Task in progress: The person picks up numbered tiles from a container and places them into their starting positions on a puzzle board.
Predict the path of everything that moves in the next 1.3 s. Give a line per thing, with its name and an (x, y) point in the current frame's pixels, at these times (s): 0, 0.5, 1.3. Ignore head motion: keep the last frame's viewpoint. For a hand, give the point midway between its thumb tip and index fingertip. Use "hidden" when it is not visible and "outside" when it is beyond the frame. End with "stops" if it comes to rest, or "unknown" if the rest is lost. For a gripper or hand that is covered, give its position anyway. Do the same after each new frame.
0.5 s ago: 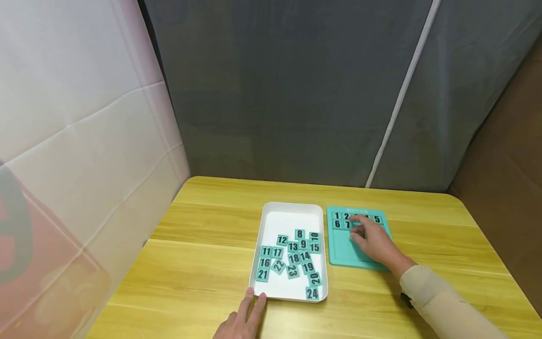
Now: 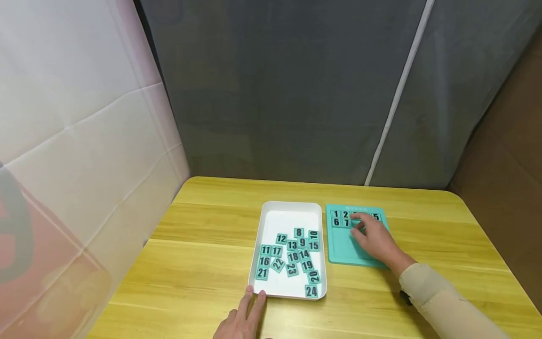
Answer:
right hand: (337, 222) (331, 216) (281, 232)

